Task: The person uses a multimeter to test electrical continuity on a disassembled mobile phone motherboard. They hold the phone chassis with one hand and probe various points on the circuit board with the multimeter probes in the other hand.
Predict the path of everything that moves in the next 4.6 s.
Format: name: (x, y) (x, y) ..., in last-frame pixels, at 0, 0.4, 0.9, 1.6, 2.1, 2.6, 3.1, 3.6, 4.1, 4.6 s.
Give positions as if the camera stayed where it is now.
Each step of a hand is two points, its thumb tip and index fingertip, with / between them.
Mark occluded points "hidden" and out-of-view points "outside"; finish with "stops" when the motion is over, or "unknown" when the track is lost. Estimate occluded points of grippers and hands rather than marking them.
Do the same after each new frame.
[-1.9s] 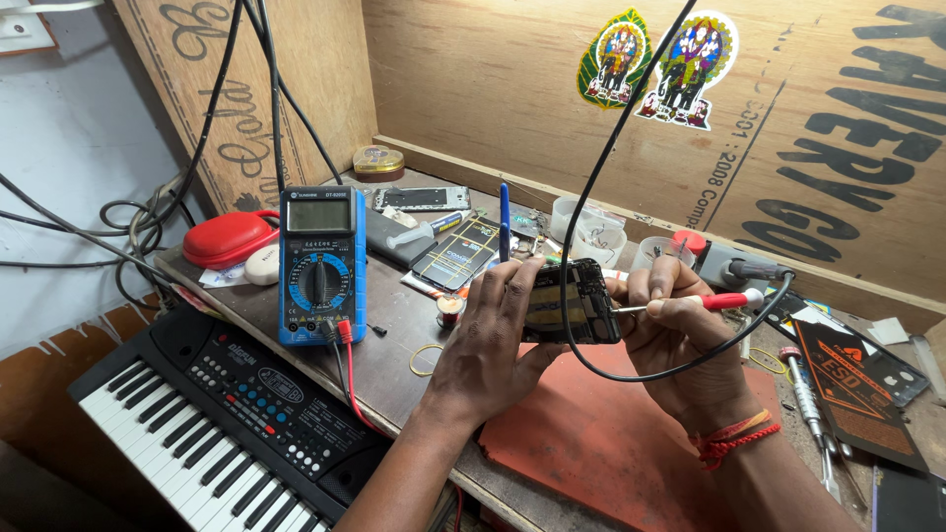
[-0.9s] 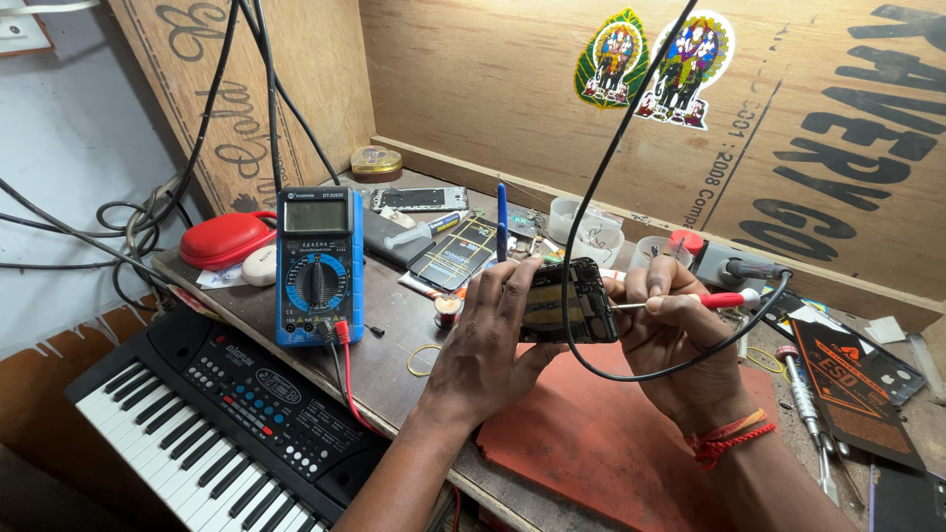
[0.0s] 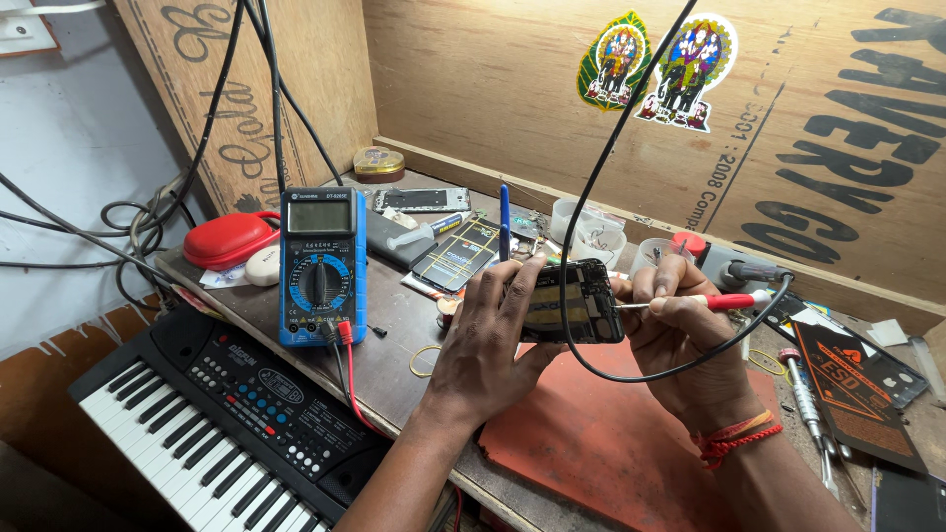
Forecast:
right hand: (655, 299)/(666, 293) (654, 299)/(667, 291) (670, 274)/(666, 269) (667, 284)/(671, 288) stops

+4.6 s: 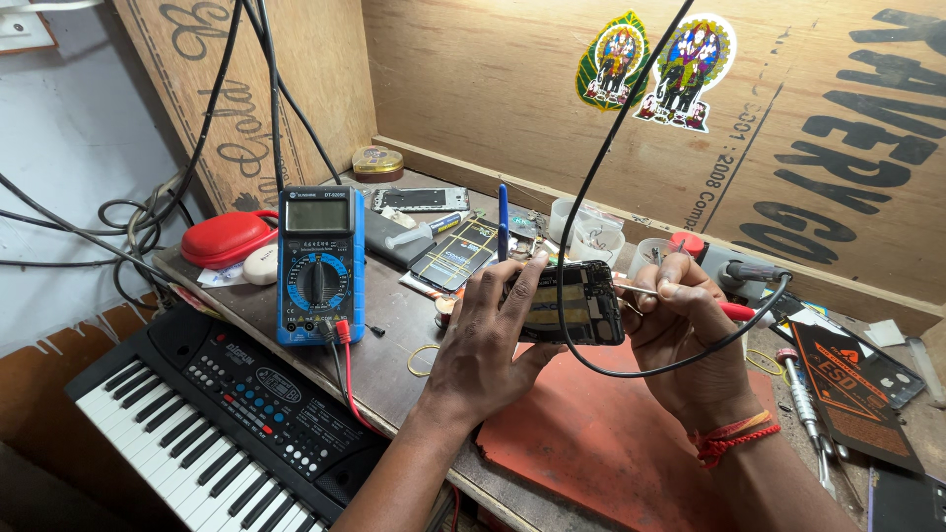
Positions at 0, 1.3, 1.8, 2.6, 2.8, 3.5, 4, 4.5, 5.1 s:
opened black phone chassis: (563, 304) (564, 299) (565, 298) (563, 309) (562, 312) (565, 316) stops
red-handled precision screwdriver: (702, 304) (706, 304) (705, 303) (692, 288) (694, 277) (719, 246) (690, 232) (680, 235) (676, 240)
left hand: (570, 351)/(540, 254) (571, 349)/(539, 251) (563, 351)/(539, 250) (556, 354)/(546, 264) (554, 353)/(549, 269) (544, 342)/(559, 269) (524, 344)/(564, 273) stops
right hand: (668, 285)/(670, 289) (668, 291)/(672, 284) (660, 296)/(669, 288) (662, 284)/(659, 262) (677, 257)/(651, 254) (690, 253)/(658, 255) (669, 252)/(664, 222) (658, 258)/(654, 225) (652, 263)/(651, 231)

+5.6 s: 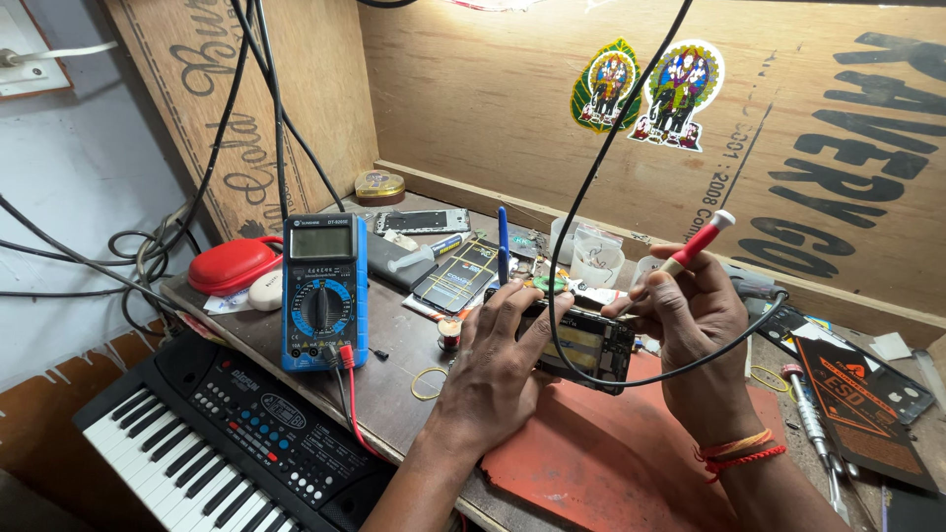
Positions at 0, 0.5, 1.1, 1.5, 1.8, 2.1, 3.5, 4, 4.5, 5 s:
red-handled precision screwdriver: (680, 259) (692, 262) (701, 263) (709, 274) stops
left hand: (520, 367)/(566, 298) (530, 369)/(566, 295) (545, 369)/(563, 291) (555, 376)/(557, 293) stops
right hand: (661, 277)/(653, 254) (672, 271)/(666, 254) (689, 266)/(668, 274) (687, 281)/(672, 287) (686, 280)/(671, 283) (684, 283)/(670, 286) (688, 282)/(672, 281) (688, 286)/(667, 290) stops

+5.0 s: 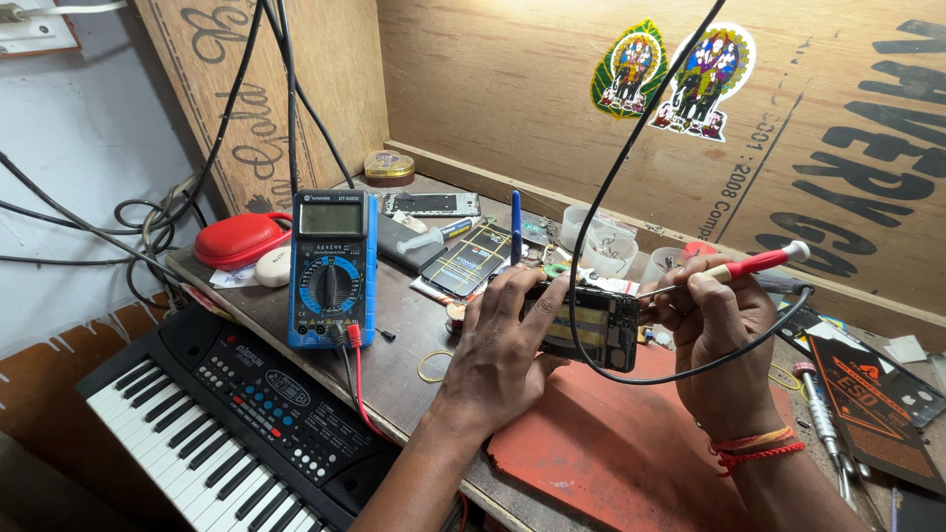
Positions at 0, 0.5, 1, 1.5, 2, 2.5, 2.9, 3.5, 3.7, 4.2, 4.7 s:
red-handled precision screwdriver: (730, 270) (730, 272) (734, 268) (724, 260) (714, 266) (703, 261) (697, 262) (698, 264) (695, 263) (682, 271) (670, 276)
left hand: (562, 361)/(567, 277) (564, 362)/(568, 276) (561, 359)/(569, 277) (555, 363)/(567, 280) (542, 357)/(563, 286) (540, 346)/(573, 287) (532, 342)/(577, 289) (532, 341)/(578, 287) (528, 341)/(575, 286) (553, 358)/(562, 277) (540, 349)/(555, 260)
right hand: (704, 280)/(680, 283) (704, 280)/(685, 278) (706, 276)/(689, 288) (700, 264)/(679, 275) (689, 266)/(665, 267) (686, 263)/(662, 248) (678, 265)/(653, 252) (678, 264)/(655, 256) (673, 268)/(652, 257) (655, 274)/(640, 267) (645, 280)/(627, 272)

